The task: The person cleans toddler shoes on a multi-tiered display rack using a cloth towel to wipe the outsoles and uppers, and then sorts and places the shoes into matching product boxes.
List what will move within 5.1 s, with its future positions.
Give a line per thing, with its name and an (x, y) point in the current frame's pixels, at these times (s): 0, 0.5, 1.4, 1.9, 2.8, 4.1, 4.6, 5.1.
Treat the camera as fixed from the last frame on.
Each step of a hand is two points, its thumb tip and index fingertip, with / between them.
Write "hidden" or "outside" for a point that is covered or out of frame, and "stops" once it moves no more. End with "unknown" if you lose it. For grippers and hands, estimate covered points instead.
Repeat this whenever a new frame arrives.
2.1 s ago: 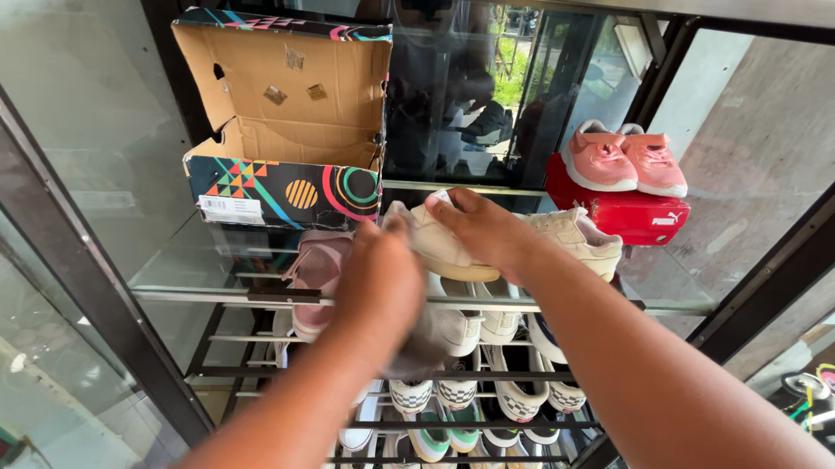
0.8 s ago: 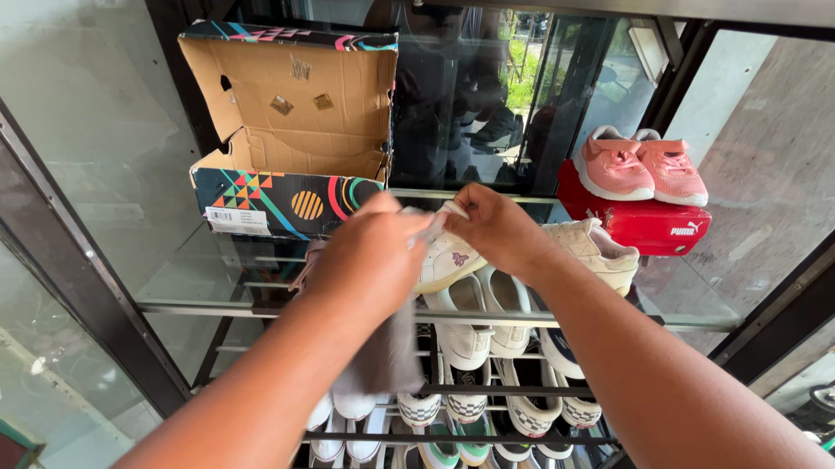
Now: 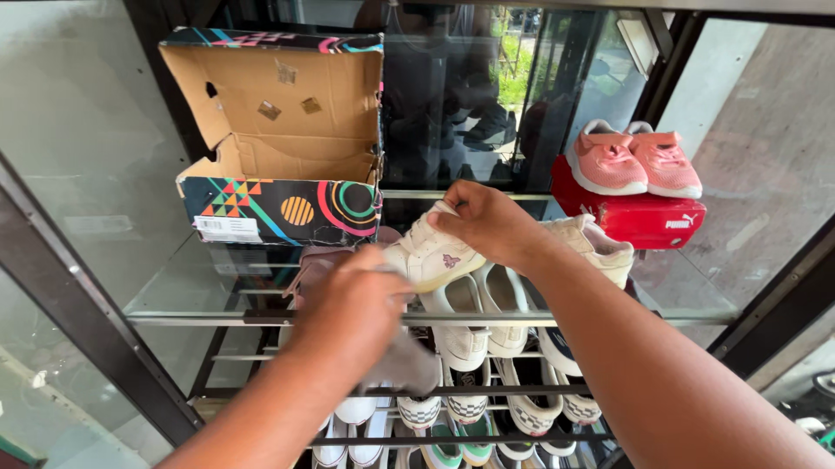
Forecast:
white toddler sneaker with purple logo: (433, 253) (430, 252) (428, 251) (433, 251) (436, 253) (481, 236) (443, 232) (448, 232)
gray cloth towel: (404, 349) (384, 341) (390, 317) (377, 260) (284, 276) (297, 284) (415, 317) (411, 316)
left hand: (395, 297)/(410, 293) (382, 282)/(394, 268) (386, 282)/(398, 257) (390, 282)/(395, 264) (285, 189)/(294, 162) (305, 201)/(285, 190) (404, 238)/(393, 195) (410, 217)/(412, 188)
right hand: (430, 217)/(443, 219) (429, 217)/(448, 218) (432, 213)/(445, 214) (431, 214)/(444, 214) (455, 212)/(458, 215) (510, 221)/(480, 218) (473, 238)/(459, 211) (429, 272)/(449, 180)

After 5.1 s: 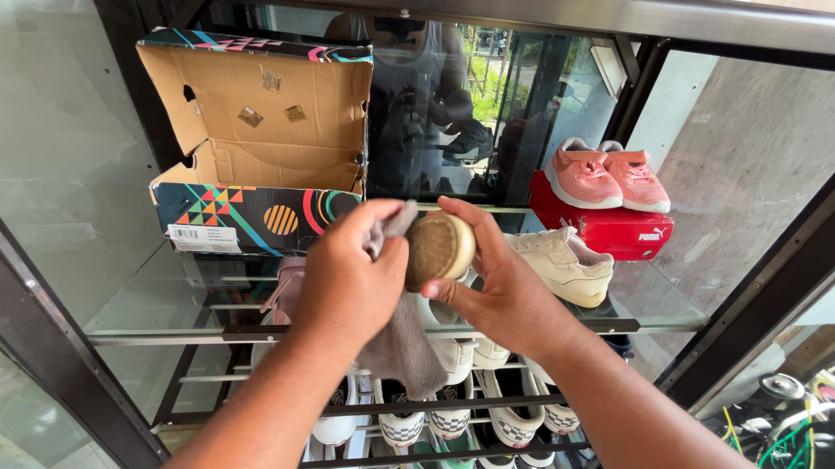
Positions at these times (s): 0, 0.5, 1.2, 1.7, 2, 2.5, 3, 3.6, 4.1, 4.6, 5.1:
white toddler sneaker with purple logo: (438, 251) (456, 244) (475, 251) (483, 246) (474, 252) (475, 251) (468, 251) (471, 253) (481, 270) (461, 275) (486, 277)
gray cloth towel: (402, 336) (426, 363) (437, 356) (450, 355) (404, 360) (411, 359) (400, 355) (417, 335) (431, 357) (405, 350) (444, 360)
left hand: (400, 236)/(402, 208) (454, 282)/(472, 246) (462, 239)/(476, 204) (468, 282)/(487, 258) (476, 250)/(487, 219) (461, 250)/(480, 218) (442, 247)/(467, 210) (451, 236)/(473, 207) (458, 265)/(472, 238) (435, 249)/(443, 232) (473, 271)/(485, 243)
right hand: (421, 291)/(439, 200) (450, 285)/(458, 212) (460, 290)/(472, 229) (465, 297)/(469, 223) (454, 292)/(463, 228) (454, 291)/(465, 218) (443, 295)/(460, 222) (450, 300)/(464, 222) (455, 322)/(472, 241) (447, 325)/(468, 239) (459, 323)/(477, 256)

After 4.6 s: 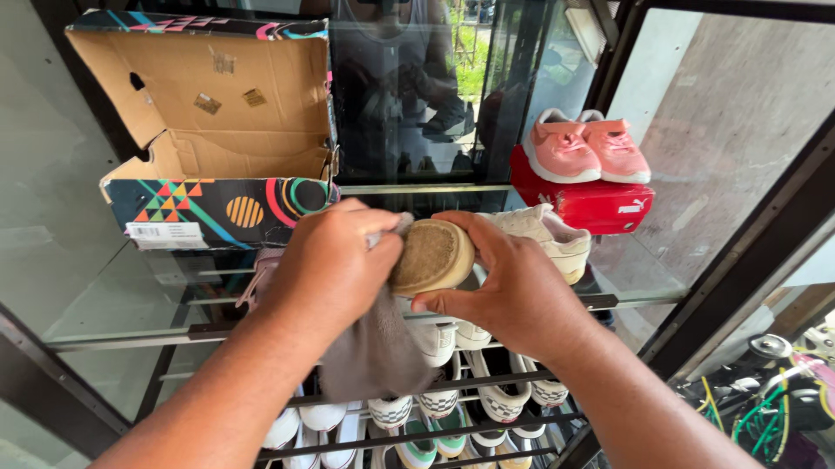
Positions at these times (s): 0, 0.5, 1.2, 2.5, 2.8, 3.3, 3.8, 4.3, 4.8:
white toddler sneaker with purple logo: (429, 258) (457, 259) (438, 257) (415, 257) (426, 264) (419, 264) (427, 254) (404, 255) (402, 259)
gray cloth towel: (374, 339) (412, 347) (400, 336) (362, 340) (394, 338) (397, 343) (392, 365) (398, 342) (391, 342)
left hand: (400, 232)/(409, 214) (439, 254)/(452, 224) (422, 230)/(436, 208) (366, 257)/(375, 231) (401, 252)/(410, 218) (387, 263)/(396, 227) (420, 281)/(432, 250) (413, 300)/(424, 268) (398, 308)/(413, 287)
right hand: (416, 311)/(435, 220) (430, 308)/(448, 237) (414, 310)/(434, 218) (411, 303)/(428, 217) (409, 315)/(427, 227) stops

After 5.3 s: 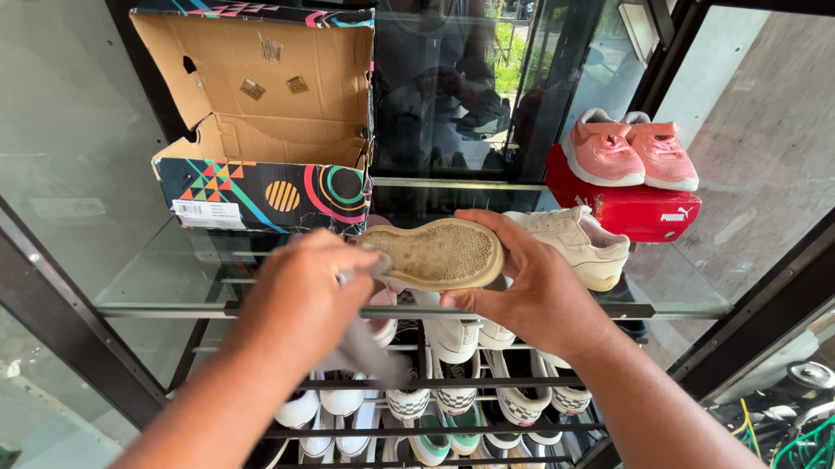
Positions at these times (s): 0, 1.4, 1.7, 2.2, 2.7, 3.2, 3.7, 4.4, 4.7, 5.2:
gray cloth towel: (365, 341) (354, 364) (358, 321) (347, 325) (343, 331) (375, 326) (380, 355) (365, 340) (331, 345) (337, 344)
left hand: (367, 274)/(379, 249) (405, 253)/(421, 224) (351, 258)/(363, 232) (341, 257)/(352, 243) (339, 261)/(338, 233) (382, 287)/(384, 263) (368, 269)/(370, 245) (355, 259)/(360, 232) (341, 243)/(342, 225) (352, 240)/(358, 224)

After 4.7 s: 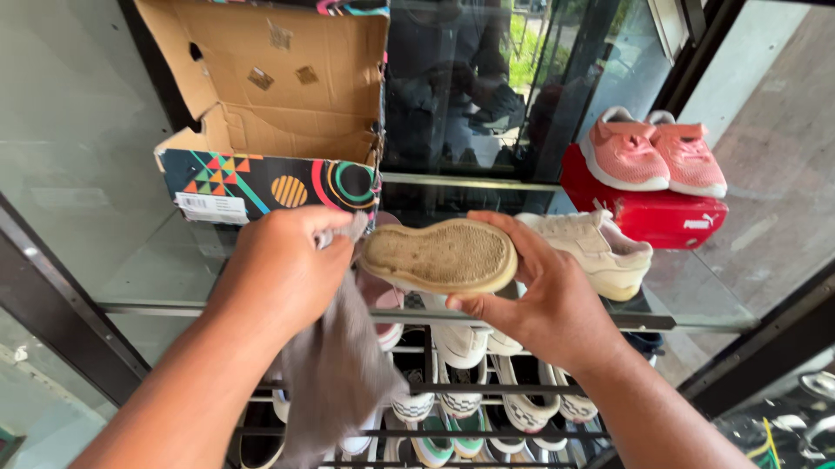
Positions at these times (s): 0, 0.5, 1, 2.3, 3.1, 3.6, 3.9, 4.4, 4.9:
white toddler sneaker with purple logo: (438, 257) (437, 255) (481, 252) (439, 259) (441, 262) (443, 265) (450, 263) (461, 266) (443, 260)
gray cloth towel: (335, 349) (341, 348) (428, 371) (387, 359) (353, 371) (360, 361) (421, 349) (433, 344) (384, 394)
left hand: (347, 241)/(348, 222) (358, 238)/(365, 221) (464, 246)/(472, 227) (387, 281)/(396, 249) (371, 258)/(364, 236) (397, 235)/(396, 211) (422, 246)/(421, 222) (447, 266)/(457, 225) (412, 265)/(420, 229)
right hand: (453, 304)/(472, 215) (450, 306)/(466, 214) (459, 298)/(472, 215) (453, 310)/(467, 219) (452, 314)/(467, 220) (441, 320)/(462, 220) (441, 317)/(453, 219) (439, 317)/(448, 216) (431, 317)/(451, 225)

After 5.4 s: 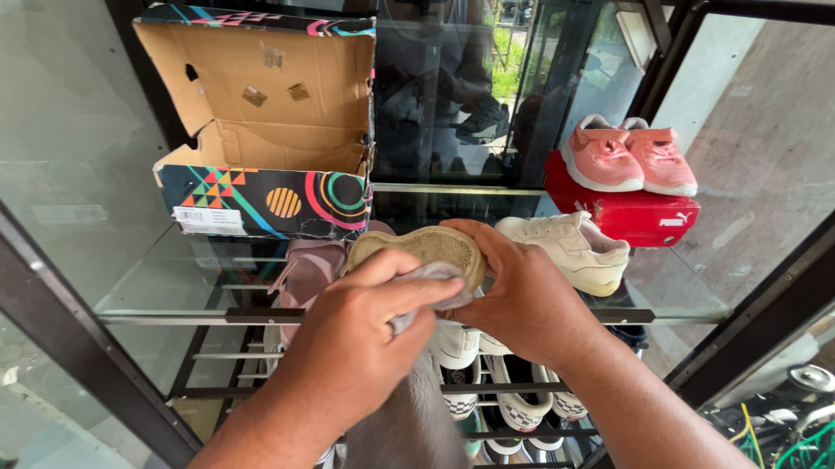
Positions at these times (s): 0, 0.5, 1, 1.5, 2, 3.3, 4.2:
white toddler sneaker with purple logo: (417, 255) (424, 258) (420, 257) (428, 256) (432, 256) (423, 259) (473, 248)
gray cloth towel: (407, 391) (375, 380) (347, 332) (369, 358) (357, 346) (402, 335) (286, 333)
left hand: (431, 313)/(454, 283) (393, 309)/(411, 274) (347, 267)/(347, 244) (362, 254)/(363, 230) (360, 245)/(357, 223) (386, 285)/(380, 264) (308, 214)/(318, 196)
right hand: (444, 313)/(445, 219) (428, 310)/(448, 225) (434, 305)/(452, 223) (432, 303)/(455, 223) (438, 301)/(458, 222) (433, 309)/(456, 225) (493, 293)/(519, 220)

